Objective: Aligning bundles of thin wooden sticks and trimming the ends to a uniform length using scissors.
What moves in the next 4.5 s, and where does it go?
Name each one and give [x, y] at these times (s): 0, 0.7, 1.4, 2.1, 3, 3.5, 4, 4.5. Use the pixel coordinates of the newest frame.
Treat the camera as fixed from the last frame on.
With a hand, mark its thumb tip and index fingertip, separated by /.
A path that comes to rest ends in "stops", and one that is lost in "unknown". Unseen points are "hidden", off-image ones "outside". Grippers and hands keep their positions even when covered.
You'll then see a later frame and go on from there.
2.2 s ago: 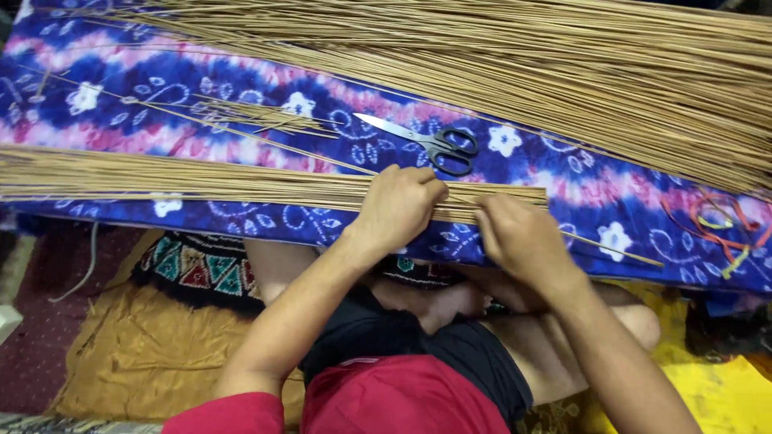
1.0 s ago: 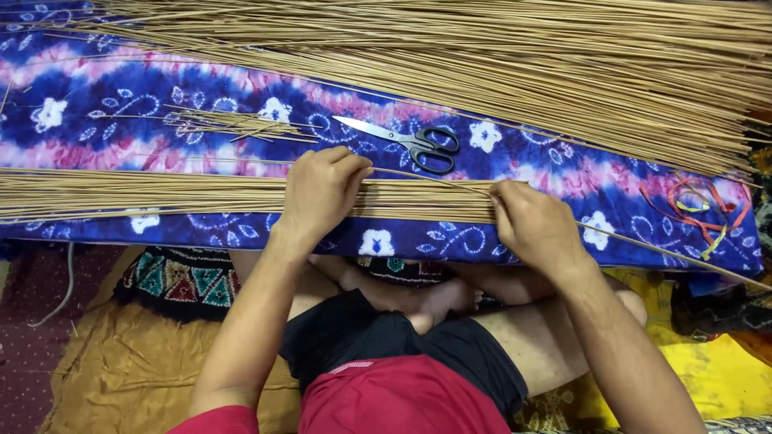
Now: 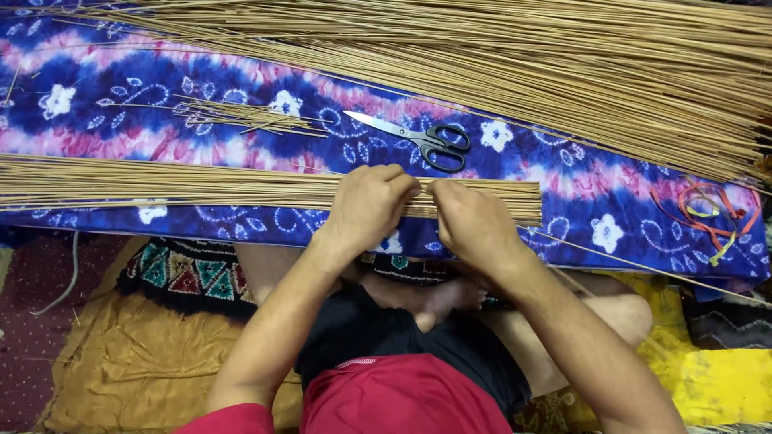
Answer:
black-handled scissors: [417, 137] [417, 137] [417, 137] [399, 135] [384, 128] [341, 141] [331, 149] [329, 145]
pair of long thin wooden sticks: [501, 219] [491, 237] [441, 233] [421, 225] [425, 248] [430, 250] [437, 256] [441, 259]
left hand: [412, 187]/[407, 192] [226, 157]/[177, 152] [277, 138]/[291, 115] [314, 155]/[324, 136] [314, 166]/[328, 150] [323, 168]/[337, 157] [330, 170]/[343, 158] [330, 170]/[343, 155]
right hand: [442, 208]/[437, 200] [358, 181]/[352, 181] [353, 181]/[345, 186] [429, 163]/[432, 153] [400, 152]/[426, 145] [368, 163]/[404, 138] [370, 146]/[391, 139] [368, 145]/[391, 139]

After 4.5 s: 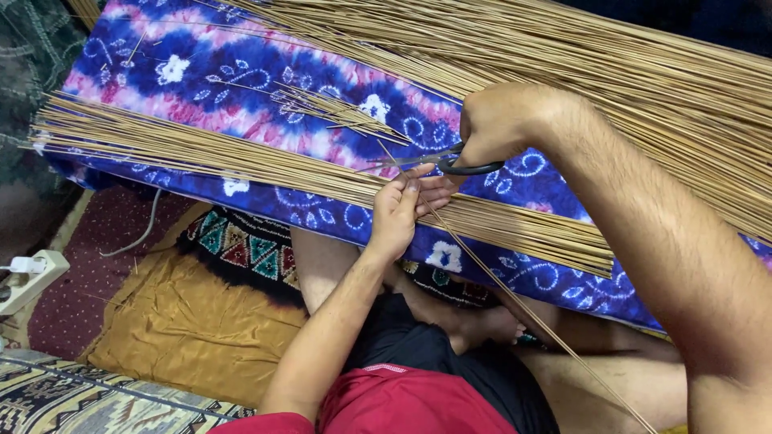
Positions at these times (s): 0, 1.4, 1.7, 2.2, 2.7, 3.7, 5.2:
black-handled scissors: [432, 159] [451, 145] [500, 151] [508, 164] stops
pair of long thin wooden sticks: [513, 293] [521, 306] [542, 315] [586, 284] [623, 288] [531, 243] [371, 193]
left hand: [416, 180]/[432, 168] [416, 181]/[432, 170] [412, 178]/[429, 166] [404, 132]/[418, 116] [437, 187]/[443, 187] [472, 229]/[482, 224] [472, 215]/[474, 216]
right hand: [471, 167]/[493, 164] [473, 171]/[496, 161] [536, 179]/[542, 170] [497, 217]/[482, 216] [511, 225]/[502, 230] [508, 232]/[508, 238] [553, 239]/[548, 236]

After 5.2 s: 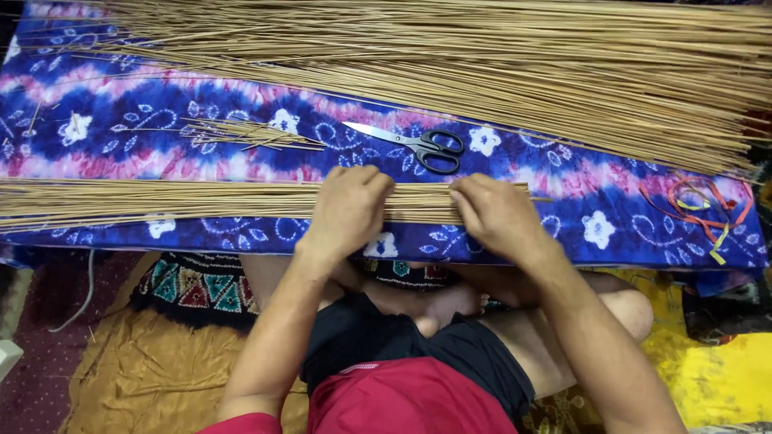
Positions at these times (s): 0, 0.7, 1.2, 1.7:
pair of long thin wooden sticks: [283, 193] [292, 185] [296, 182] hidden
right hand: [461, 198]/[458, 197] [536, 191]/[538, 180] [535, 201]/[539, 189] [541, 202]/[543, 192]

